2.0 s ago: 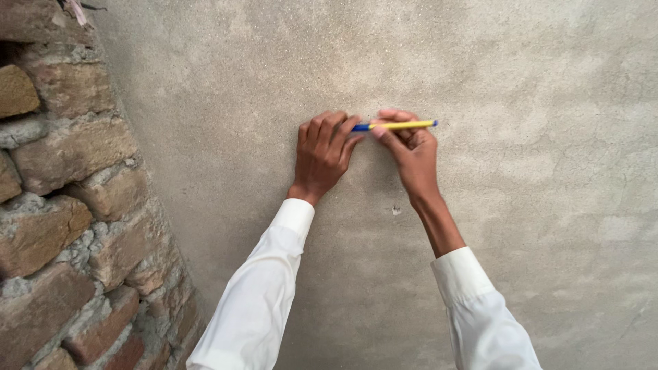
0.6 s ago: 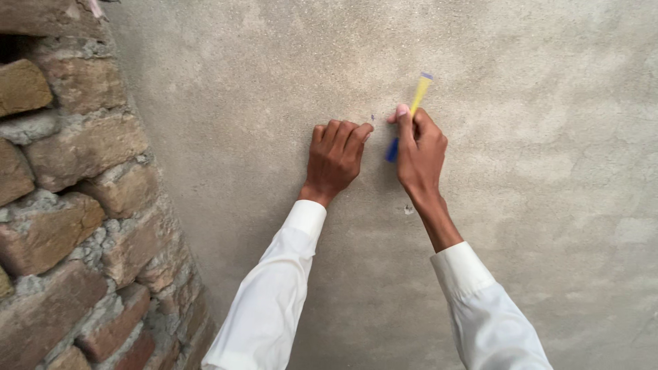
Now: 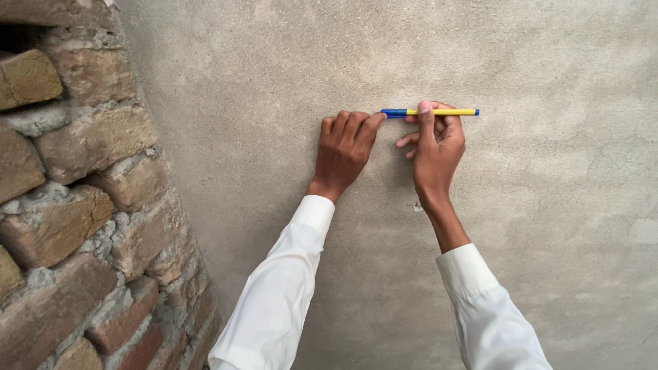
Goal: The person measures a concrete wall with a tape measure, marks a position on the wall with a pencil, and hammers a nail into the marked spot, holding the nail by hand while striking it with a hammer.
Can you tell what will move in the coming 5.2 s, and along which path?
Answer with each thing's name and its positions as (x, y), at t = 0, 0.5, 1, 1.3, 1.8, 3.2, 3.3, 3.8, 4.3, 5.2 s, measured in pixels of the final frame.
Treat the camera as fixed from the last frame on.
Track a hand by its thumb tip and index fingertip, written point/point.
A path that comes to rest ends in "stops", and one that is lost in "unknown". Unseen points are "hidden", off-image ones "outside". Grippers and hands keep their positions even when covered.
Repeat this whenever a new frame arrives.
yellow pen with blue cap: (430, 112) (426, 118) (427, 120) (428, 120) (429, 119) (410, 138) (411, 139) (407, 137) (408, 161) outside
left hand: (378, 126)/(379, 114) (384, 129)/(378, 115) (386, 130)/(376, 113) (385, 132)/(379, 115) (386, 133)/(381, 118) (380, 137)/(379, 131) (380, 140)/(381, 133) (381, 141)/(382, 128) (369, 188)/(367, 168) outside
right hand: (424, 106)/(419, 107) (417, 111)/(411, 112) (423, 111)/(413, 116) (423, 113)/(414, 118) (423, 111)/(413, 118) (411, 129)/(395, 132) (412, 130)/(395, 134) (400, 136)/(393, 134) (404, 159)/(396, 160) outside

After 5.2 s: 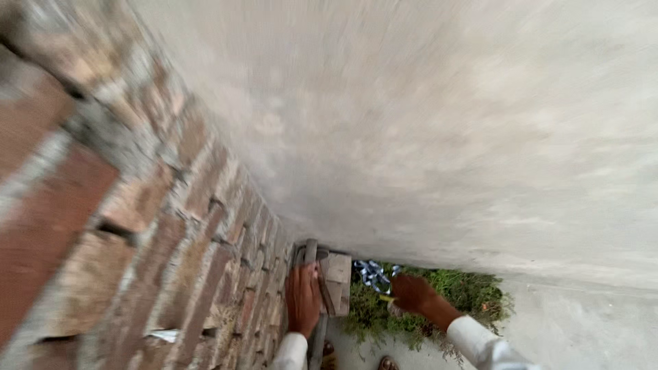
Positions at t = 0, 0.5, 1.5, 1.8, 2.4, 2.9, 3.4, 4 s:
hammer with wooden handle: (324, 286) (324, 286) (323, 252) (337, 257) (459, 359) outside hidden hidden
small metal nail: hidden hidden hidden hidden hidden (422, 230) (484, 96) hidden
left hand: (316, 269)/(317, 261) (332, 289)/(315, 279) (336, 256)/(331, 261) (352, 257)/(348, 261) (395, 273)/(385, 289) (438, 236)/(441, 209) (504, 82)/(504, 76) unknown
right hand: (391, 296)/(391, 281) (344, 283)/(344, 271) (327, 253)/(326, 248) (334, 259)/(333, 254) (368, 264)/(364, 263) (426, 218)/(420, 222) (459, 148)/(462, 134) unknown

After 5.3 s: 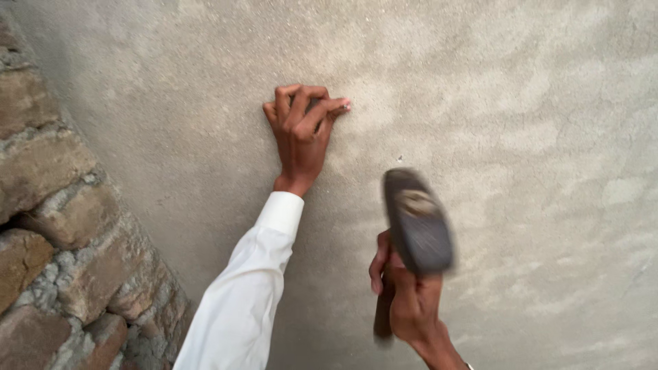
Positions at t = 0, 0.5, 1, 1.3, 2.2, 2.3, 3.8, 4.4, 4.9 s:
hammer with wooden handle: (409, 252) (385, 139) (374, 147) (380, 151) (377, 149) (374, 148) (381, 147) (376, 147) (372, 153)
right hand: (400, 252)/(381, 245) (383, 149)/(369, 156) (369, 150)/(356, 160) (377, 154)/(362, 165) (373, 150)/(360, 164) (370, 150)/(357, 165) (369, 140)/(361, 142) (360, 143)/(359, 144) (356, 144)/(356, 148)

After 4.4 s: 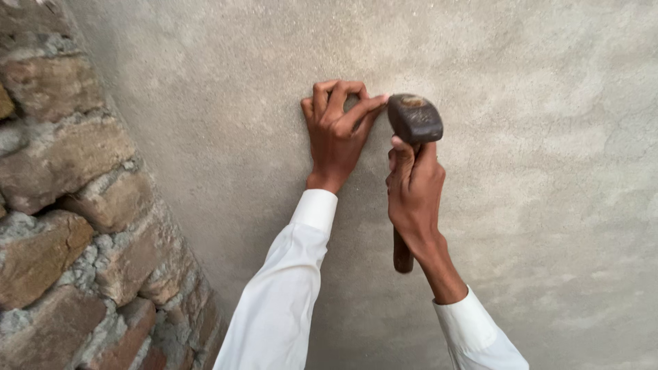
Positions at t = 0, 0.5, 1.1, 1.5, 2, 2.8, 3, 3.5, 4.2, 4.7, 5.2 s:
hammer with wooden handle: (413, 147) (410, 152) (400, 148) (402, 149) (406, 153) (402, 152) (406, 152) (403, 154) (402, 159) (404, 156) (398, 155)
right hand: (398, 142)/(394, 143) (395, 142)/(391, 147) (384, 146)/(382, 146) (386, 144)/(384, 149) (392, 146)/(388, 146) (387, 144)/(385, 149) (392, 146)/(387, 149) (385, 145)/(385, 151) (385, 153)/(381, 158) (388, 148)/(386, 150) (384, 152)/(380, 162)

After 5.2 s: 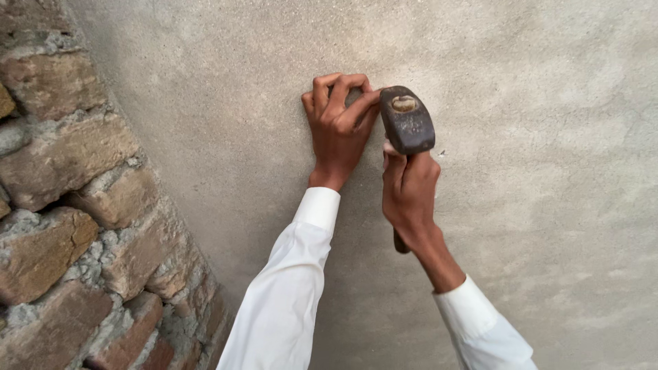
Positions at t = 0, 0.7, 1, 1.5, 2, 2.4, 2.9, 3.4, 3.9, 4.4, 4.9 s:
right hand: (390, 143)/(387, 154) (395, 143)/(387, 150) (408, 144)/(391, 152) (401, 140)/(389, 146) (404, 142)/(391, 151) (400, 145)/(389, 161) (404, 143)/(390, 152) (407, 146)/(390, 152) (402, 146)/(390, 154) (392, 141)/(385, 151) (391, 141)/(387, 152)

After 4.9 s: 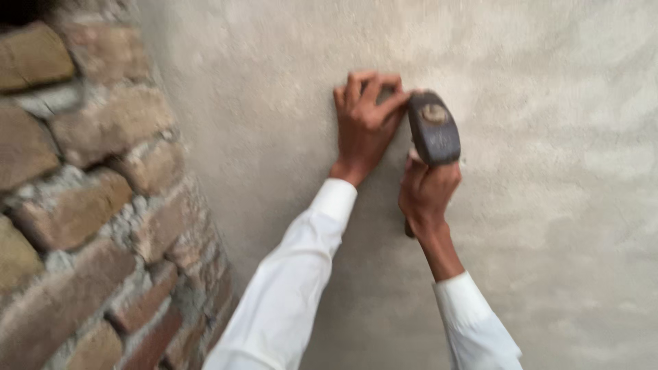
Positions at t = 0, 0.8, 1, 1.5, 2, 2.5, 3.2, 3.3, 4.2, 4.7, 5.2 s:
hammer with wooden handle: (431, 152) (435, 161) (438, 154) (433, 158) (431, 166) (427, 167) (438, 166) (440, 169) (437, 145) (432, 142) (432, 159)
left hand: (409, 102)/(412, 93) (412, 108)/(418, 97) (413, 106)/(416, 99) (415, 103)/(415, 96) (412, 108)/(416, 101) (413, 113)/(417, 102) (410, 113)/(418, 105) (410, 113)/(418, 105) (418, 95)/(420, 86) (415, 90)/(411, 87) (413, 104)/(416, 97)
right hand: (417, 147)/(411, 158) (429, 149)/(414, 163) (428, 150)/(416, 153) (420, 149)/(410, 157) (416, 157)/(409, 173) (414, 161)/(409, 173) (432, 159)/(415, 161) (434, 161)/(415, 163) (430, 141)/(415, 140) (422, 138)/(408, 140) (423, 154)/(406, 155)

